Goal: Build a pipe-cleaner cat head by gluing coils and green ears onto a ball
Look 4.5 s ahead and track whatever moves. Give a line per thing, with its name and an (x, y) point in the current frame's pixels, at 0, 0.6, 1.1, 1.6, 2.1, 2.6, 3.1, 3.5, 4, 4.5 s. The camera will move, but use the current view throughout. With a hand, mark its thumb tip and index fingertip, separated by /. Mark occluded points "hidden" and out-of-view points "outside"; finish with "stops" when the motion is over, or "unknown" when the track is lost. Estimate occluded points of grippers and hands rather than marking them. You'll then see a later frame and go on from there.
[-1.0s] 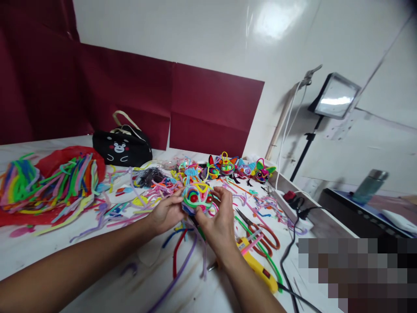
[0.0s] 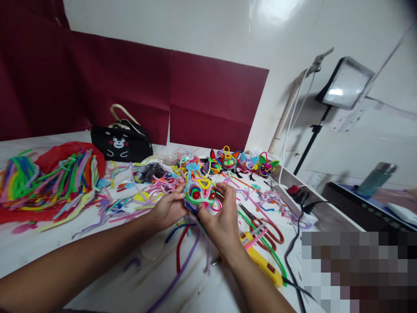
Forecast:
multicolored pipe-cleaner cat head: (199, 193) (199, 194) (200, 195) (199, 194) (200, 195) (200, 194) (199, 191) (197, 191) (193, 189) (192, 183)
left hand: (186, 197)/(195, 178) (187, 197)/(194, 178) (187, 197)/(194, 179) (187, 197)/(195, 179) (189, 193)/(195, 179) (192, 195)/(197, 181) (189, 189)/(196, 179) (192, 202)/(197, 181) (189, 200)/(193, 179) (186, 188)/(191, 174)
right hand: (204, 204)/(216, 186) (204, 205)/(215, 187) (204, 205)/(215, 187) (204, 205)/(216, 186) (204, 204)/(216, 186) (202, 203)/(215, 185) (200, 206)/(212, 185) (199, 208)/(211, 186) (200, 207)/(211, 185) (201, 207)/(201, 202)

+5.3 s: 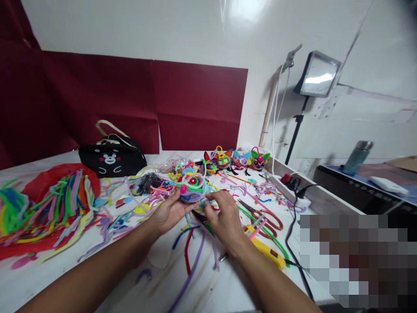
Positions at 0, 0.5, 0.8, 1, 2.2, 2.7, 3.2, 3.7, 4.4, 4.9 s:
multicolored pipe-cleaner cat head: (192, 188) (190, 184) (186, 186) (184, 186) (185, 186) (190, 190) (192, 195) (194, 198) stops
yellow hot glue gun: (263, 247) (263, 247) (244, 242) (246, 239) (247, 228) (243, 214) (238, 217) (235, 219) stops
left hand: (185, 190)/(190, 179) (184, 189)/(183, 180) (188, 194)/(179, 177) (190, 196)/(177, 176) (185, 190)/(182, 188) (187, 190)/(193, 184) (187, 195)/(198, 195) (188, 197)/(201, 198) (189, 199)/(198, 198) (188, 199)/(198, 199)
right hand: (208, 201)/(205, 201) (222, 201)/(220, 199) (254, 237)/(249, 228) (262, 249)/(255, 234) (253, 239)/(257, 246) (236, 226)/(241, 221) (230, 229)/(233, 229) (229, 234)/(234, 228) stops

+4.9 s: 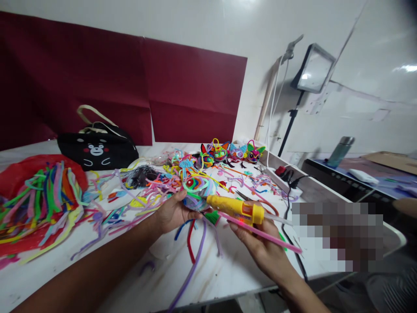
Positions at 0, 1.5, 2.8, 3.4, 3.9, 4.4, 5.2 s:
multicolored pipe-cleaner cat head: (197, 192) (197, 191) (196, 191) (196, 190) (196, 190) (195, 189) (194, 184)
yellow hot glue gun: (238, 209) (237, 206) (234, 204) (235, 204) (237, 204) (248, 195) (261, 203)
left hand: (190, 191)/(199, 191) (187, 192)/(200, 190) (187, 191)/(201, 191) (187, 190)/(200, 190) (188, 190)/(200, 190) (188, 188)/(203, 189) (189, 183)/(196, 181)
right hand: (233, 224)/(235, 217) (234, 221)/(237, 207) (234, 217)/(230, 210) (235, 218)/(234, 211) (234, 216)/(232, 212) (241, 210)/(244, 212) (260, 213)/(263, 209)

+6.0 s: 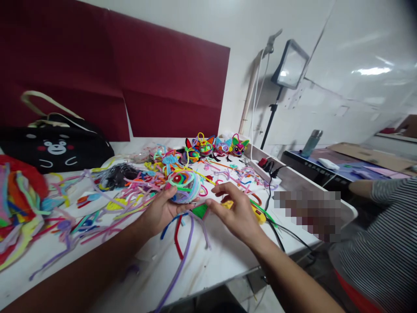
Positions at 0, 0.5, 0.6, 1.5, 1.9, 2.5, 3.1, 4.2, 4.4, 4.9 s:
left hand: (180, 187)/(187, 182) (183, 189)/(185, 175) (183, 189)/(184, 174) (184, 192)/(181, 174) (186, 193)/(181, 176) (183, 188)/(172, 171) (187, 192)/(174, 174) (184, 190)/(175, 176) stops
right hand: (209, 199)/(213, 194) (192, 192)/(201, 188) (192, 191)/(201, 188) (194, 191)/(202, 188) (194, 193)/(202, 188) (186, 188)/(196, 180) (185, 189)/(194, 180) stops

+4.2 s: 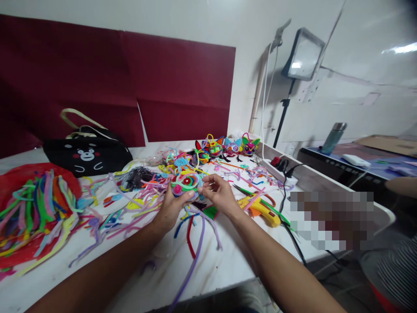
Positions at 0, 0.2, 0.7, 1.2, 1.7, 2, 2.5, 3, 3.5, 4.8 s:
multicolored pipe-cleaner cat head: (186, 185) (187, 186) (187, 186) (188, 186) (192, 183) stops
left hand: (195, 191)/(186, 177) (196, 191)/(187, 177) (196, 191)/(187, 177) (196, 192)/(187, 179) (190, 187)/(188, 177) (184, 183)/(188, 179) (187, 184)/(188, 178) (187, 185)/(187, 176) (186, 185)/(187, 176) (193, 189)/(187, 178)
right hand: (195, 190)/(203, 182) (195, 190)/(203, 183) (196, 190)/(203, 184) (196, 190)/(203, 183) (203, 185)/(208, 180) (206, 182)/(210, 179) (208, 181)/(212, 178) (209, 182)/(212, 178) (208, 183)/(212, 178) (206, 186)/(210, 180)

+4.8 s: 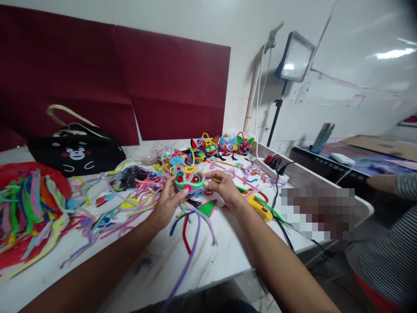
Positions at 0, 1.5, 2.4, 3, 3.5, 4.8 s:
right hand: (201, 184)/(205, 178) (201, 184)/(204, 178) (194, 190)/(199, 174) (191, 196)/(197, 172) (196, 197)/(196, 172) (221, 175)/(218, 167)

